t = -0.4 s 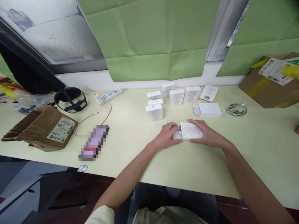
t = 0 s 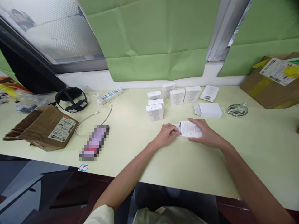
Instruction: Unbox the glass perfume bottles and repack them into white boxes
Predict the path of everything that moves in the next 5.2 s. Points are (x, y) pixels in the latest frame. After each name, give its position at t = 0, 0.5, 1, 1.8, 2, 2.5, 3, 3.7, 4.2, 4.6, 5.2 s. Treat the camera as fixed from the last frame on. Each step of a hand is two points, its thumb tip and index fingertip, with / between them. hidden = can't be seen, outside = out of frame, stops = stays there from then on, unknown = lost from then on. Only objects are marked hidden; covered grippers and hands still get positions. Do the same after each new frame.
white printed box: (191, 129) (190, 130) (190, 131) (254, 84) (236, 92) (236, 95) stops
white inner cardboard tray: hidden (176, 130) (175, 132) (187, 132) (185, 131) (189, 113) (193, 110) stops
coiled green cable: hidden hidden hidden hidden (189, 135) (207, 145) (208, 139) (203, 133) (203, 132) (202, 137) (204, 130)
small silver metal cap: hidden hidden hidden hidden (178, 132) (194, 137) (203, 129) hidden hidden hidden hidden
small silver metal cap: hidden hidden hidden hidden (178, 134) (193, 140) hidden hidden hidden hidden hidden
left hand: (180, 131)/(179, 135) (179, 134)/(181, 123) (178, 140)/(181, 125) (178, 140)/(178, 123) (176, 124)/(178, 124) (180, 107)/(179, 113) (204, 125)/(206, 120) (192, 128)/(193, 117) (195, 124)/(191, 129) (197, 131)/(194, 131) (199, 121)/(191, 126)
right hand: (190, 139)/(188, 120) (189, 139)/(187, 120) (190, 141)/(186, 121) (253, 89)/(263, 73) (223, 121)/(216, 121) (207, 153)/(203, 130) (205, 140)/(197, 134) (197, 134)/(193, 128) (195, 133)/(192, 125) (195, 138)/(191, 132) (197, 131)/(194, 122)

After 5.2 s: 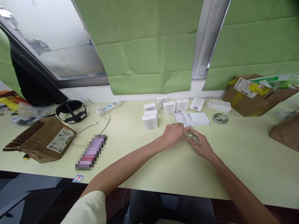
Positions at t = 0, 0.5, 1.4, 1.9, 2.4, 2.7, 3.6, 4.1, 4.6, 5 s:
coiled green cable: (192, 136) (192, 137) (205, 136) (193, 145) (206, 137) (228, 129) stops
small silver metal cap: hidden hidden (173, 124) hidden hidden hidden hidden hidden hidden (161, 123)
plain white inner box: (199, 119) (199, 119) (199, 119) (199, 119) (199, 119) (199, 119) (204, 108) (203, 114) stops
left hand: (187, 128)/(182, 133) (186, 133)/(183, 134) (175, 127)/(172, 121) (184, 139)/(186, 141) (186, 125)/(182, 130) (204, 135)/(203, 135) (204, 114)/(200, 99) (204, 113)/(203, 105) (210, 103)/(202, 97) (182, 103)/(181, 100)
right hand: (187, 137)/(184, 130) (187, 137)/(185, 131) (199, 136)/(198, 130) (189, 148)/(183, 141) (199, 138)/(198, 132) (223, 128)/(225, 123) (237, 138)/(241, 142) (240, 130)/(237, 128) (258, 107)/(256, 106) (205, 131)/(203, 133)

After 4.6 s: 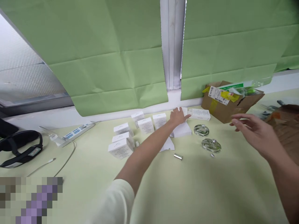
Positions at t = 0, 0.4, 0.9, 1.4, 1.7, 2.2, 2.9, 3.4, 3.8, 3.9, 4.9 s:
small silver metal cap: (178, 157) (178, 157) (178, 157) (172, 174) (175, 168) (181, 155) stops
white printed box: (160, 121) (160, 120) (136, 138) (144, 182) (153, 184) (161, 170) (164, 169) (164, 170) (164, 170) (165, 170) (167, 170)
left hand: (189, 115)/(181, 109) (160, 119)/(159, 116) (127, 135)/(129, 134) (137, 185)/(134, 166) (148, 205)/(143, 167) (153, 192)/(151, 162) (146, 180)/(147, 174) (150, 182)/(150, 188) (148, 185)/(151, 177) (149, 187)/(153, 172) (152, 191)/(152, 166)
right hand: (234, 121)/(232, 118) (184, 159)/(183, 160) (165, 148)/(162, 141) (177, 168)/(176, 163) (165, 179)/(165, 152) (163, 186)/(162, 155) (165, 184)/(164, 154) (173, 162)/(173, 150) (180, 152)/(180, 148) (179, 153)/(179, 148) (168, 187)/(164, 159)

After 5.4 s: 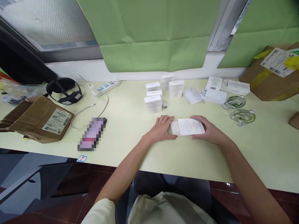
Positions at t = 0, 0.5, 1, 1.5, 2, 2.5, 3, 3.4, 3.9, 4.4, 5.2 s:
white printed box: (191, 127) (190, 127) (192, 126) (224, 112) (205, 80) stops
white inner cardboard tray: (175, 128) (174, 127) (174, 127) (180, 126) (180, 121) (185, 117) (210, 67) (193, 76) stops
coiled pink cable: hidden hidden hidden hidden (184, 128) (209, 141) (215, 144) (201, 132) (207, 118) (200, 124) (203, 119)
small gold metal caps: hidden hidden hidden hidden (174, 127) (197, 135) (205, 133) (193, 124) (190, 113) (211, 105) (211, 105)
left hand: (177, 139)/(177, 121) (176, 137)/(177, 121) (175, 137)/(175, 122) (167, 137)/(169, 120) (170, 114)/(172, 112) (184, 103)/(187, 101) (198, 71)/(194, 63) (192, 129)/(195, 127) (186, 110)/(184, 104) (192, 117)/(193, 118) (195, 114)/(194, 115)
right hand: (192, 137)/(191, 118) (191, 137)/(191, 118) (194, 136)/(194, 117) (225, 119)/(222, 99) (191, 141)/(182, 127) (215, 149)/(201, 126) (221, 145)/(209, 133) (199, 130)/(191, 128) (207, 115)/(201, 109) (197, 126)/(191, 117) (195, 121)/(194, 110)

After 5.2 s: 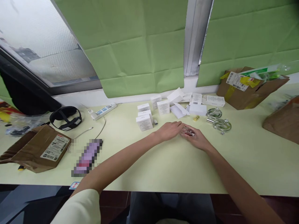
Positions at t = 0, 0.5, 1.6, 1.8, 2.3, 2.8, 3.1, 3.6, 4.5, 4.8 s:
coiled pink cable: (188, 132) (192, 129) (204, 123) stops
white printed box: (144, 123) (144, 123) (146, 123) (146, 123) (150, 129) (174, 137) stops
left hand: (181, 128)/(181, 129) (174, 125)/(174, 126) (143, 122)/(145, 117) (145, 121)/(146, 117) (147, 125)/(146, 117) (167, 146)/(166, 130) (167, 147)/(166, 130) (163, 143)/(164, 137) (165, 141)/(167, 142) (165, 143)/(167, 137)
right hand: (182, 134)/(181, 124) (187, 130)/(187, 120) (198, 123)/(207, 115) (195, 124)/(198, 120) (169, 139)/(171, 124) (176, 147)/(173, 128) (176, 147)/(173, 128) (183, 131)/(182, 125) (175, 146)/(173, 128) (175, 145)/(173, 128)

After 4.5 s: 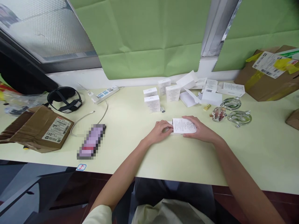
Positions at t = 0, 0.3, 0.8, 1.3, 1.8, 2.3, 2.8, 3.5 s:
white printed box: (185, 126) (185, 126) (185, 126) (185, 128) (196, 126) (218, 91) stops
white inner cardboard tray: hidden hidden (170, 127) (170, 128) (169, 130) (167, 127) (183, 86) (192, 97)
coiled silver cable: hidden hidden hidden hidden hidden (172, 131) (201, 136) (204, 130)
small silver metal cap: hidden hidden hidden hidden hidden (162, 131) (188, 128) (169, 111)
left hand: (173, 130)/(175, 131) (173, 132)/(175, 126) (173, 134)/(174, 120) (171, 138)/(173, 119) (156, 140)/(157, 122) (161, 122)/(162, 122) (175, 92)/(171, 89) (173, 110)/(173, 114)
right hand: (184, 136)/(182, 117) (184, 135)/(182, 117) (184, 136)/(182, 117) (186, 137)/(183, 117) (200, 134)/(194, 114) (184, 140)/(177, 132) (201, 142)/(197, 123) (201, 137)/(201, 119)

